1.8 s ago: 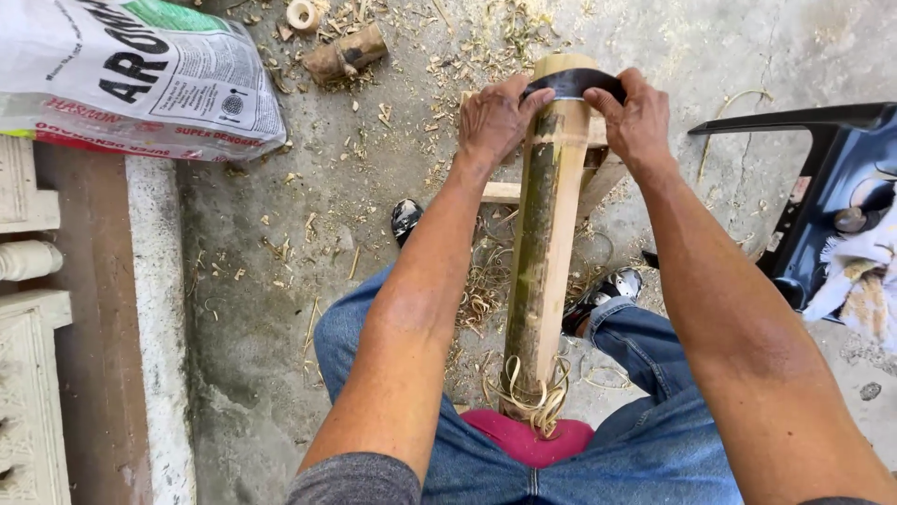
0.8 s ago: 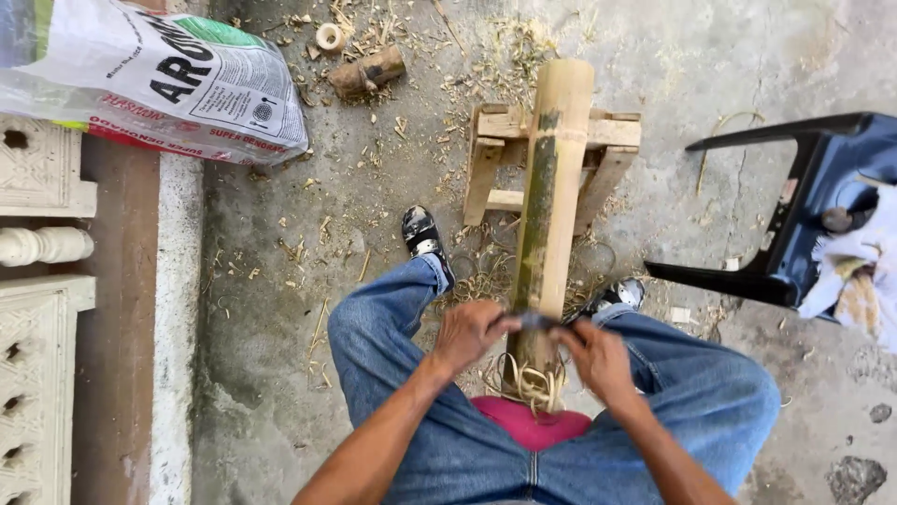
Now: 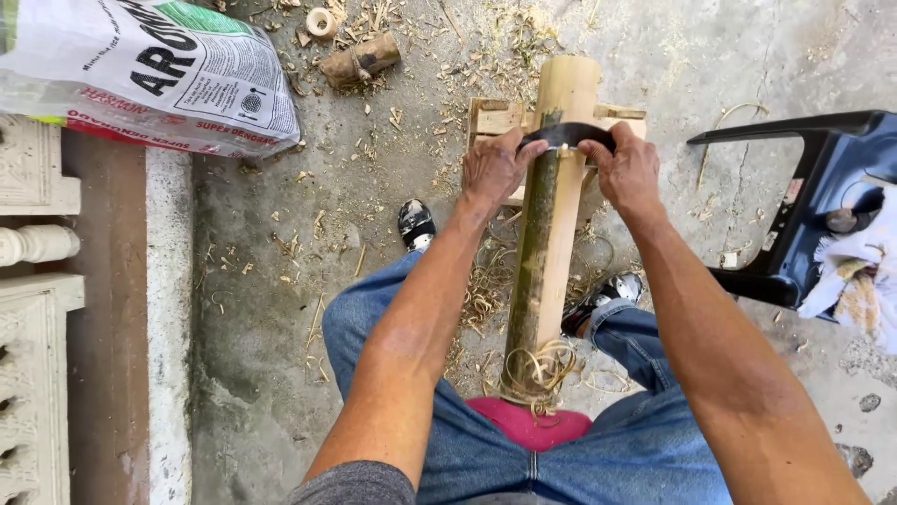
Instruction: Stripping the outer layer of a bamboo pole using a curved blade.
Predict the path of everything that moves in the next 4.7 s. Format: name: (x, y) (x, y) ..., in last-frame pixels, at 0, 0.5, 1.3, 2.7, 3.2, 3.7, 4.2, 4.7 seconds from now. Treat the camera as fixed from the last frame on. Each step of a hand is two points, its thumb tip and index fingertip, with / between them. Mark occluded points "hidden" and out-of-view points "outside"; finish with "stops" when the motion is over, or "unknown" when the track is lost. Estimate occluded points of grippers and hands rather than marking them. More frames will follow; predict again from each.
curved blade knife: (566, 135) (537, 363) (576, 108) (576, 89) (557, 228) (547, 294) (583, 99) (567, 251)
left hand: (545, 146)/(518, 157) (517, 363)/(489, 362) (555, 117)/(529, 131) (551, 102)/(525, 117) (532, 239)/(507, 247) (525, 299)/(504, 306) (562, 108)/(537, 119) (544, 260)/(516, 267)
right hand: (585, 142)/(603, 144) (561, 371)/(578, 380) (595, 118)/(622, 123) (597, 98)/(625, 101) (578, 239)/(603, 251) (571, 307)/(587, 312) (602, 108)/(625, 114) (583, 261)/(605, 267)

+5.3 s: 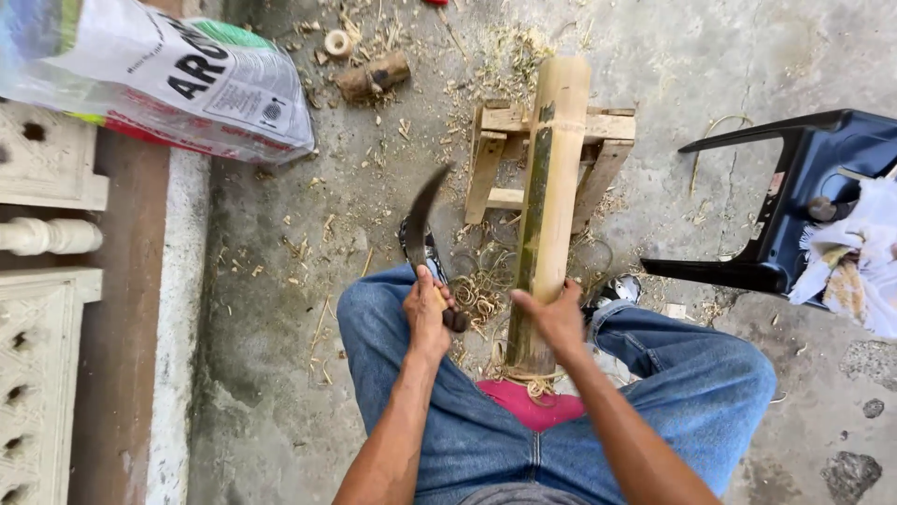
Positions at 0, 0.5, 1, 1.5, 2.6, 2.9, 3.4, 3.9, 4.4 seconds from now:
curved blade knife: (418, 224) (474, 253) (548, 184) (559, 72) (530, 265) (554, 78) (547, 144) (516, 348) (557, 114)
long bamboo pole: (548, 222) (541, 245) (529, 236) stops
left hand: (430, 273)/(444, 292) (469, 297)/(489, 309) (514, 191)/(496, 210) (536, 85)/(511, 101) (508, 266)/(484, 278) (531, 95)/(506, 111) (526, 156)/(503, 167) (501, 342)/(473, 342) (536, 129)/(514, 141)
right hand: (524, 293)/(568, 285) (515, 318)/(548, 300) (623, 172)/(640, 163) (580, 91)/(589, 98) (555, 277)/(566, 272) (574, 97)/(588, 105) (567, 159)/(583, 165) (547, 358)/(557, 369) (575, 128)/(594, 131)

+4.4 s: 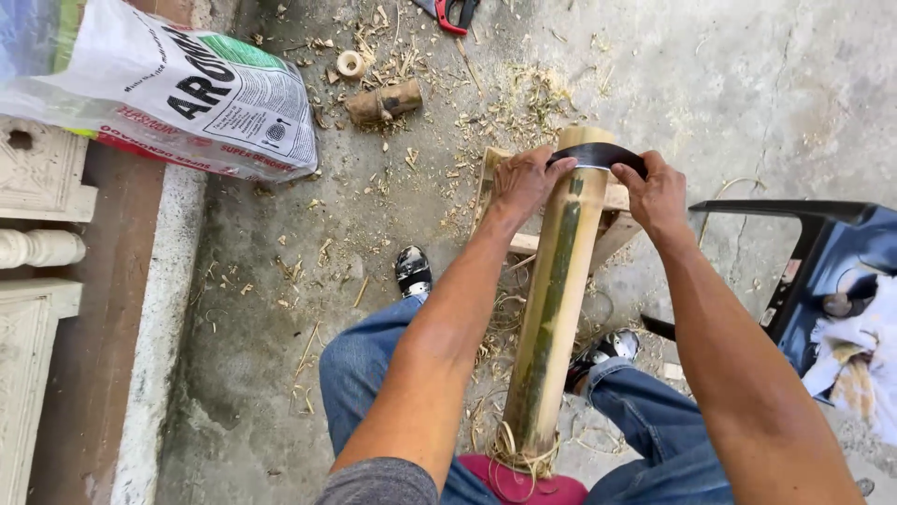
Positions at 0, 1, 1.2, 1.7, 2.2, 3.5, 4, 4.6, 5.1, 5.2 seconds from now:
curved blade knife: (596, 154) (533, 409) (551, 352) (584, 150) (567, 226) (572, 208) (527, 420) (581, 176) (556, 323) (543, 375)
left hand: (573, 169)/(546, 178) (517, 407)/(486, 403) (529, 356)/(500, 354) (562, 159)/(535, 172) (541, 238)/(521, 238) (549, 219)/(520, 223) (513, 419)/(485, 414) (561, 186)/(531, 192) (536, 335)/(503, 336) (525, 389)/(492, 387)
right hand: (614, 170)/(632, 174) (567, 410)/(580, 404) (578, 361)/(594, 361) (607, 162)/(626, 169) (591, 239)/(611, 253) (590, 217)/(610, 224) (559, 431)/(573, 442) (601, 193)/(614, 190) (579, 336)/(592, 346) (565, 390)/(580, 403)

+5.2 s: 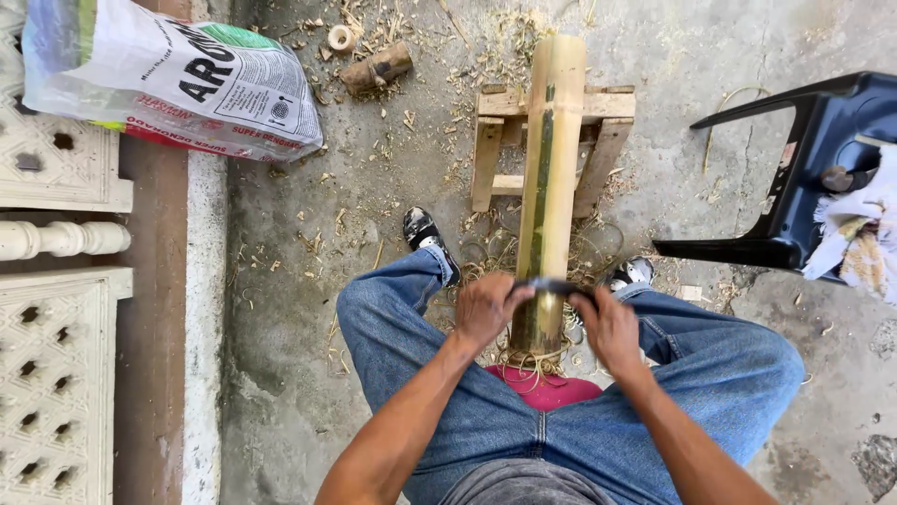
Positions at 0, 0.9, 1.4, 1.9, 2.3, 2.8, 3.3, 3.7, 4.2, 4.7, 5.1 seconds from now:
curved blade knife: (551, 286) (441, 221) (553, 158) (560, 84) (559, 171) (539, 304) (557, 67) (558, 151) (527, 369) (554, 88) (555, 132)
long bamboo pole: (548, 201) (541, 234) (538, 222) stops
left hand: (533, 294)/(503, 301) (437, 256)/(450, 276) (527, 161)/(511, 174) (542, 89)/(514, 103) (535, 179)/(510, 190) (518, 303)/(489, 312) (538, 82)/(512, 99) (539, 164)/(512, 174) (512, 357)/(484, 357) (534, 100)/(508, 117) (536, 140)/(514, 149)
right hand: (575, 301)/(592, 313) (519, 299)/(553, 285) (589, 154)/(600, 147) (579, 96)/(597, 104) (577, 187)/(594, 195) (565, 317)/(576, 322) (577, 82)/(592, 87) (577, 161)/(592, 170) (555, 372)/(568, 379) (574, 99)/(592, 105) (571, 140)/(591, 145)

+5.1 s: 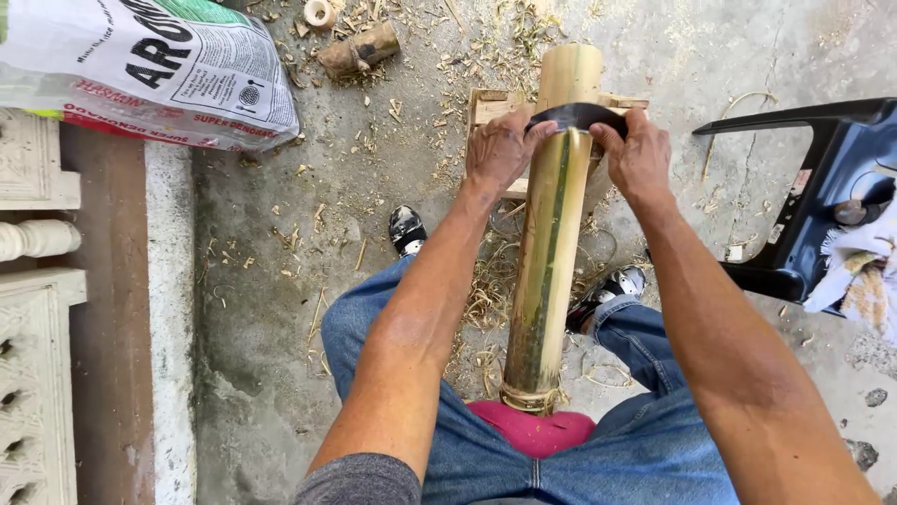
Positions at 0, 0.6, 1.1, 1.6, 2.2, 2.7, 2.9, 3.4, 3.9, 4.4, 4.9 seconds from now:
curved blade knife: (575, 116) (528, 364) (578, 49) (568, 130) (534, 308) (586, 29) (580, 55) (561, 212) (544, 272) (573, 86) (547, 286)
left hand: (554, 126)/(527, 134) (513, 360)/(484, 356) (553, 68)/(524, 86) (542, 147)/(516, 158) (516, 313)/(492, 312) (561, 51)/(534, 68) (556, 76)/(531, 91) (535, 222)/(513, 227) (521, 271)/(501, 272) (550, 93)/(530, 106) (525, 294)/(501, 295)
right hand: (592, 126)/(612, 132) (552, 374)/(565, 379) (600, 65)/(621, 70) (586, 147)/(611, 151) (560, 328)/(578, 336) (603, 46)/(629, 46) (600, 72)/(626, 73) (580, 221)/(602, 232) (569, 282)/(581, 287) (598, 92)/(620, 95) (571, 300)/(589, 305)

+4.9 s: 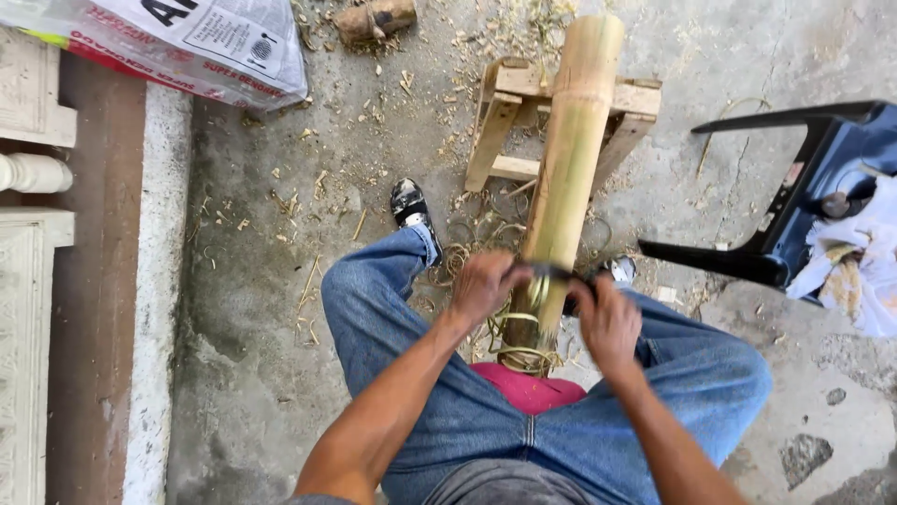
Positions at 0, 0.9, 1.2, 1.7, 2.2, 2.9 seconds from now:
curved blade knife: (549, 272) (587, 126) (561, 243) (566, 217) (574, 155) (550, 273)
left hand: (529, 277)/(504, 279) (561, 129)/(545, 131) (539, 250)/(520, 252) (538, 219)/(523, 227) (548, 161)/(526, 167) (526, 280)/(513, 280)
right hand: (572, 287)/(587, 295) (606, 136)/(629, 140) (584, 259)/(605, 274) (588, 230)/(602, 239) (594, 168)/(616, 174) (574, 291)/(585, 290)

